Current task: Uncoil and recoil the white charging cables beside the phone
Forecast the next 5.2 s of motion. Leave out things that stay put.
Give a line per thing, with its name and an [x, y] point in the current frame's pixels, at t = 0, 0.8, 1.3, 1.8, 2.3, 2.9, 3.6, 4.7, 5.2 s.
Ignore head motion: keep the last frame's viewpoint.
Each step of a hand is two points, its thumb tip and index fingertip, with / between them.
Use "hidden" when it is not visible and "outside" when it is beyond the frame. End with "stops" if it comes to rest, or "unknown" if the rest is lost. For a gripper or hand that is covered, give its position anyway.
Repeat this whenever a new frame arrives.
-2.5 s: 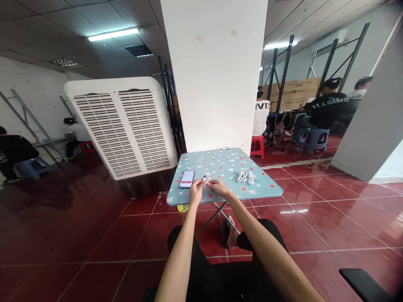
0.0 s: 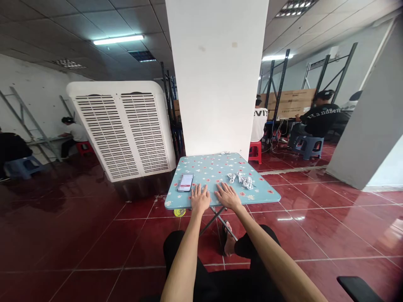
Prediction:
right hand: [216, 192]/[217, 185] [216, 193]/[217, 185] [216, 193]/[218, 185] [216, 193]/[218, 185] [216, 193]/[217, 185] [216, 193]/[218, 185] [216, 193]/[217, 185] [221, 186]/[230, 177] [226, 182]/[225, 183]

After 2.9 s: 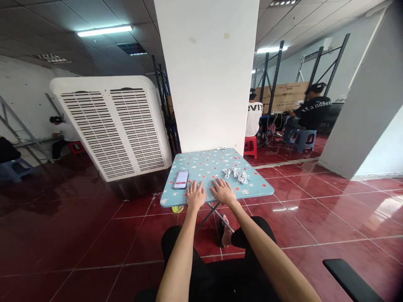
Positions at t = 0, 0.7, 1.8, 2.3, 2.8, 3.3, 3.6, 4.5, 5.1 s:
white charging cable: [227, 173] [227, 173] [227, 173] [223, 173] [212, 178] [212, 176] [210, 178] stops
right hand: [211, 188]/[213, 181] [212, 188]/[213, 181] [217, 181]/[225, 172] [221, 177]/[220, 178] [210, 183]/[211, 180] [209, 180]/[210, 181] [208, 180]/[209, 182] [206, 187]/[207, 187] [207, 184]/[208, 185]

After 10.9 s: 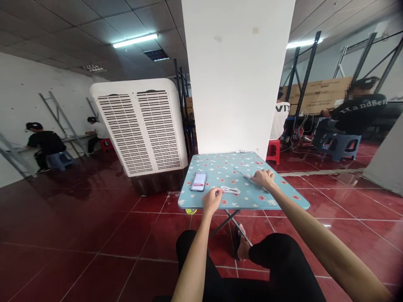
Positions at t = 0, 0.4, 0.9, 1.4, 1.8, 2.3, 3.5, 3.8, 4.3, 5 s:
white charging cable: [254, 177] [247, 174] [225, 185] [227, 184] [227, 185] [228, 185] [227, 187] [228, 187] [228, 193] [233, 189]
left hand: [221, 191]/[224, 194] [220, 190]/[223, 193] [220, 189]/[220, 188] [224, 190]/[222, 188] [221, 188]/[221, 189] [221, 188]/[221, 189] [220, 188]/[220, 190] [219, 188]/[219, 189] [212, 185]/[213, 186] [218, 187]/[218, 189]
right hand: [252, 178]/[257, 178] [249, 176]/[250, 179] [227, 187]/[231, 188] [226, 188]/[231, 188] [226, 189]/[227, 189] [230, 189]/[230, 189] [229, 188]/[228, 189] [229, 189]/[229, 190] [230, 193]/[231, 194] [227, 187]/[227, 183]

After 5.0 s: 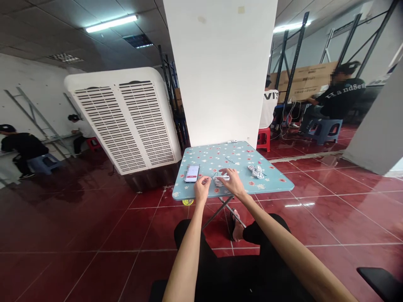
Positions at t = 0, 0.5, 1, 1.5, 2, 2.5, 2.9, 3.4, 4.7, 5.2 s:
white charging cable: [253, 169] [253, 169] [253, 169] [253, 169] [253, 169] [253, 169] [253, 169] [253, 169] [245, 167] [226, 172]
left hand: [210, 178]/[210, 179] [213, 180]/[213, 182] [215, 181]/[215, 182] [216, 181]/[216, 181] [217, 183]/[217, 184] [215, 182]/[215, 183] stops
right hand: [219, 177]/[219, 173] [228, 177]/[227, 180] [233, 176]/[232, 173] [229, 180]/[226, 182] [235, 169]/[233, 170] [232, 162]/[231, 164] [225, 168]/[224, 162] [224, 183]/[219, 175] [243, 166]/[245, 168] [226, 170]/[226, 171]

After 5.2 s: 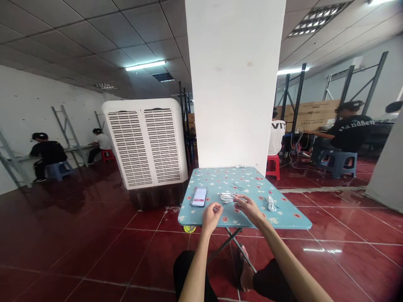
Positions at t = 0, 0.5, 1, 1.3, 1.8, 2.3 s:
white charging cable: [237, 198] [230, 206] [228, 208] [228, 207] [229, 207] [231, 209]
right hand: [236, 196]/[236, 197] [231, 204]/[229, 204] [228, 208]/[228, 203] [226, 207]/[228, 205] [229, 208]/[228, 207] [231, 208]/[232, 208]

